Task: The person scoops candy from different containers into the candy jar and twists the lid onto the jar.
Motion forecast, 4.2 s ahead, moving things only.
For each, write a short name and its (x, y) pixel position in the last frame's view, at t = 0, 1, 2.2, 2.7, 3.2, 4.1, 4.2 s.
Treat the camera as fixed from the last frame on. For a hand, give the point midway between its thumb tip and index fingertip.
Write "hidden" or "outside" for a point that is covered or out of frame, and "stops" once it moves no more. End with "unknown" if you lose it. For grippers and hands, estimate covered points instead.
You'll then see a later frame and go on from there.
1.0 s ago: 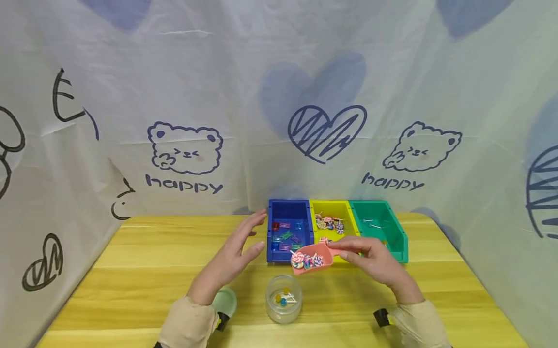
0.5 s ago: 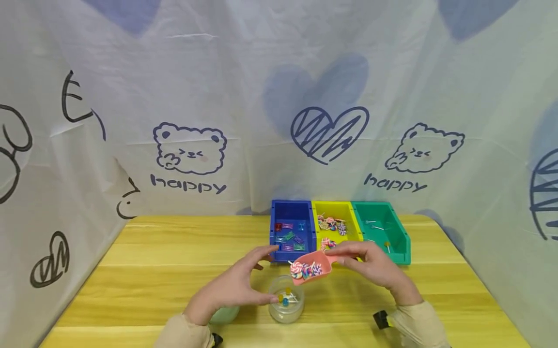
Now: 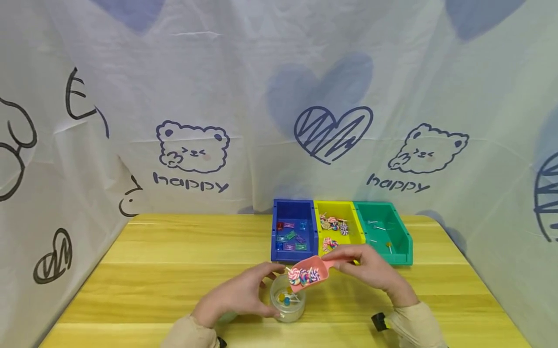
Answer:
pink plastic scoop: (311, 273) (309, 278) (305, 279) (310, 273) (314, 257) (309, 238) (307, 236)
bunch of swirl lollipops: (303, 276) (302, 282) (288, 294) (285, 298) stops
left hand: (282, 284) (284, 289) (284, 290) (283, 289) (281, 286) (263, 241) (263, 237)
right hand: (323, 257) (320, 263) (315, 267) (322, 261) (328, 248) (324, 236) (321, 234)

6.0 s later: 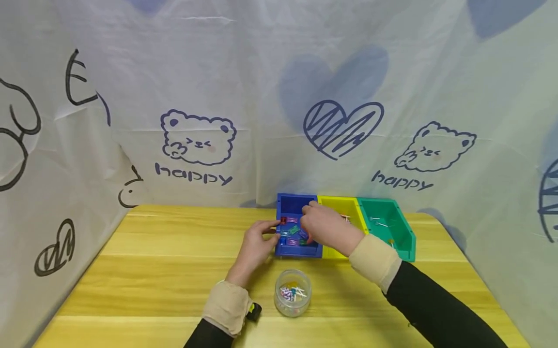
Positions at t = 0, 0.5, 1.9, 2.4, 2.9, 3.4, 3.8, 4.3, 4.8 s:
pink plastic scoop: (309, 239) (306, 232) (297, 234) (295, 235) (294, 235) (293, 232) (294, 229) (297, 227) (298, 226)
bunch of gummy bear candies: (294, 241) (294, 241) (288, 240) (286, 240) (285, 239) (284, 235) (285, 231) (286, 229) (289, 227)
right hand: (303, 234) (303, 232) (300, 226) (300, 229) (300, 228) (300, 224) (301, 220) (305, 220) (309, 220)

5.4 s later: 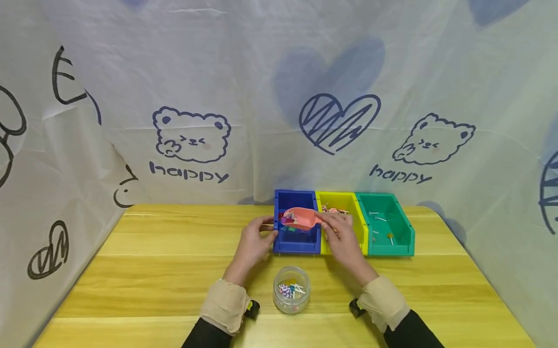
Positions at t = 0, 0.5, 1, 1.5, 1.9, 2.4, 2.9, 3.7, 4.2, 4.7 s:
pink plastic scoop: (302, 218) (309, 219) (316, 225) (318, 234) (315, 243) (312, 252) (309, 264) (305, 271) stops
bunch of gummy bear candies: (289, 217) (298, 220) (307, 228) (308, 240) (306, 250) (303, 260) (301, 273) (297, 279) (295, 280) (291, 287)
left hand: (274, 221) (274, 222) (270, 215) (264, 221) (274, 247) (285, 273) (290, 278) stops
right hand: (315, 215) (324, 216) (333, 218) (333, 224) (328, 232) (325, 239) (319, 248) (313, 255) stops

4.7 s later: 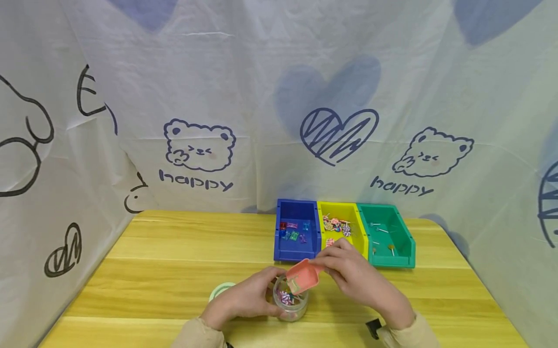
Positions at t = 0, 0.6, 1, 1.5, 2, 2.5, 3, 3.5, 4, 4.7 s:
pink plastic scoop: (304, 276) (307, 272) (312, 252) (323, 225) (347, 210) (378, 210) (396, 219) (397, 225) (395, 230) (393, 237)
left hand: (289, 288) (289, 287) (286, 276) (279, 246) (280, 226) stops
right hand: (313, 262) (319, 258) (328, 244) (342, 226) (363, 215) (391, 214) (406, 221) (403, 225) (397, 228) (393, 232)

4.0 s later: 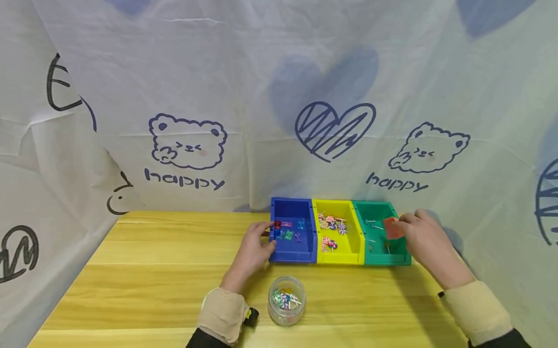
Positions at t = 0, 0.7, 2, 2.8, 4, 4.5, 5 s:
pink plastic scoop: (393, 228) (391, 235) (384, 244) (381, 242) (373, 228) (372, 223) (370, 219)
bunch of round lollipops: (379, 237) (379, 237) (374, 243) (373, 241) (368, 228) (367, 223) (365, 221)
right hand: (394, 226) (390, 230) (384, 235) (379, 235) (372, 225) (375, 218) (372, 212)

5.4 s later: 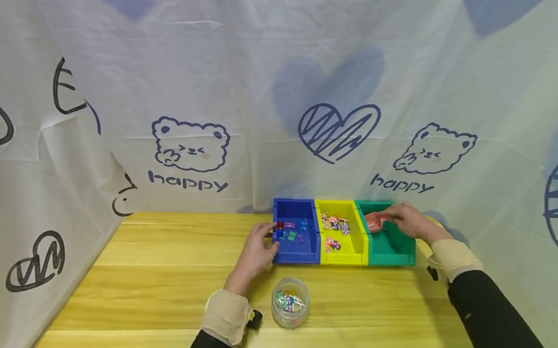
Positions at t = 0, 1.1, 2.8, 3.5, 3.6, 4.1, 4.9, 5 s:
pink plastic scoop: (375, 222) (384, 232) (388, 231) (388, 228) (389, 226) (380, 221) (351, 224) (349, 226)
bunch of round lollipops: (371, 224) (377, 234) (379, 232) (378, 226) (378, 225) (369, 219) (352, 226) (349, 229)
right hand: (376, 215) (388, 224) (396, 226) (398, 225) (399, 224) (391, 221) (367, 223) (365, 225)

